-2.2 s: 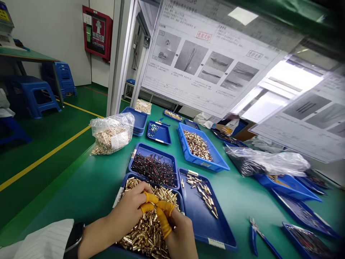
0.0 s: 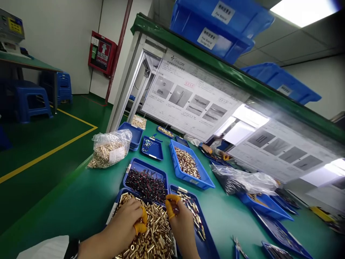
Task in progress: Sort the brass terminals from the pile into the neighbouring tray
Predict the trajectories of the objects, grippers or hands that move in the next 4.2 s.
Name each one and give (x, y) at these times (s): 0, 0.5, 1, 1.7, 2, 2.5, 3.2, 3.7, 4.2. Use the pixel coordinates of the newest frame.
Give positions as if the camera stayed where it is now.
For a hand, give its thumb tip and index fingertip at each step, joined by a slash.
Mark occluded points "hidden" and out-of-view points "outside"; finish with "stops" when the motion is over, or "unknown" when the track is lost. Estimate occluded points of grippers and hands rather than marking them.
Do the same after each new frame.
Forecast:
brass terminal: hidden hidden (149, 216) (151, 219) (150, 220) (151, 223) (151, 221) (149, 223) (152, 217)
left hand: (133, 224)/(144, 228) (146, 217)/(150, 220) (145, 214)/(146, 213) (146, 218)/(151, 218) (145, 219)/(154, 217) (144, 218)/(155, 220) (145, 219)/(156, 217) (142, 222)/(152, 219) (142, 218)/(148, 218)
right hand: (164, 202)/(164, 201) (150, 220)/(148, 225) (148, 224)/(147, 228) (152, 224)/(146, 225) (152, 226)/(147, 225) (152, 224)/(147, 227) (153, 227)/(148, 226) (151, 225)/(149, 231) (154, 224)/(152, 218)

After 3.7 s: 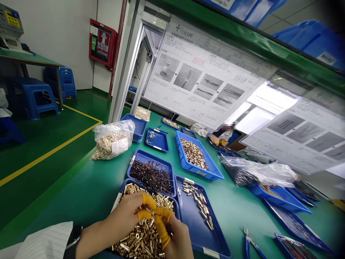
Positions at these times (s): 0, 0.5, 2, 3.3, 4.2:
brass terminal: (153, 214) (156, 208) (185, 204) hidden hidden
left hand: (147, 212)/(156, 210) (146, 208)/(153, 209) (146, 216)/(152, 208) (138, 214)/(149, 216) (151, 210)/(150, 213)
right hand: (155, 215)/(153, 221) (158, 215)/(157, 209) (184, 208)/(185, 204) (170, 181)/(166, 178) (155, 216)/(147, 224)

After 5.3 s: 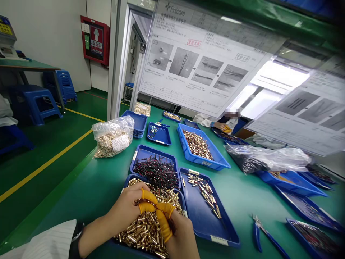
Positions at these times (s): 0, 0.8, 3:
left hand: (153, 203)/(159, 205) (146, 213)/(159, 213) (155, 213)/(156, 208)
right hand: (158, 214)/(158, 226) (156, 215)/(159, 218) (187, 174)/(185, 171)

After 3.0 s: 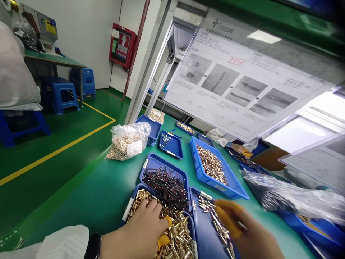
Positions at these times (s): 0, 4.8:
left hand: (163, 235)/(163, 229) (157, 244)/(164, 244)

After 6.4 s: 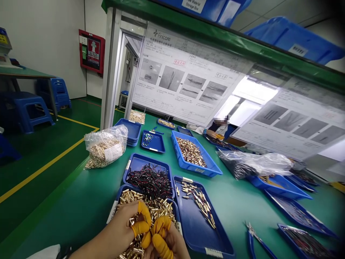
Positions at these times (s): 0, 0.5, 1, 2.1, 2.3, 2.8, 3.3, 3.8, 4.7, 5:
brass terminal: hidden hidden (151, 221) (152, 229) (144, 236) (187, 211) hidden hidden hidden hidden
left hand: (144, 221)/(145, 227) (123, 228)/(131, 236) (144, 217)/(149, 223) (137, 226)/(145, 229) (133, 235)/(137, 243) (130, 238)/(138, 236) (143, 216)/(146, 219) (146, 215)/(148, 221) (146, 209)/(146, 211) (144, 207)/(149, 202)
right hand: (154, 232)/(151, 234) (149, 228)/(152, 232) (152, 225)/(149, 225) (158, 223)/(151, 219) (143, 229)/(141, 231) (189, 212)/(190, 209) (163, 207)/(163, 195) (150, 223)/(154, 218) (151, 218)/(152, 216) (154, 218)/(152, 218)

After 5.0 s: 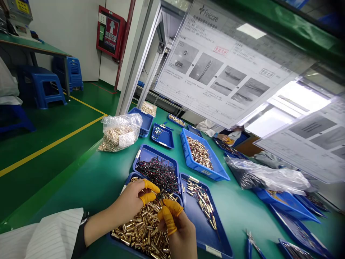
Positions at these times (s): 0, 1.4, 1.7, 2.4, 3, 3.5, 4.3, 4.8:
brass terminal with red and black wires: (162, 199) (161, 208) (158, 209) (197, 203) hidden hidden hidden hidden
red and black wire piece: hidden hidden hidden hidden (176, 207) (159, 205) (158, 199) (157, 206)
left hand: (154, 196)/(159, 192) (155, 207)/(161, 206) (155, 210)/(158, 209) (150, 201)/(156, 196) (146, 206)/(152, 210) (157, 203)/(160, 204) (153, 199)/(157, 194) (151, 205)/(157, 205)
right hand: (163, 208)/(161, 207) (169, 208)/(163, 207) (164, 213)/(160, 211) (201, 203)/(204, 203) (170, 200)/(169, 200) (160, 211)/(158, 206) (163, 210)/(159, 203) (159, 208)/(152, 209)

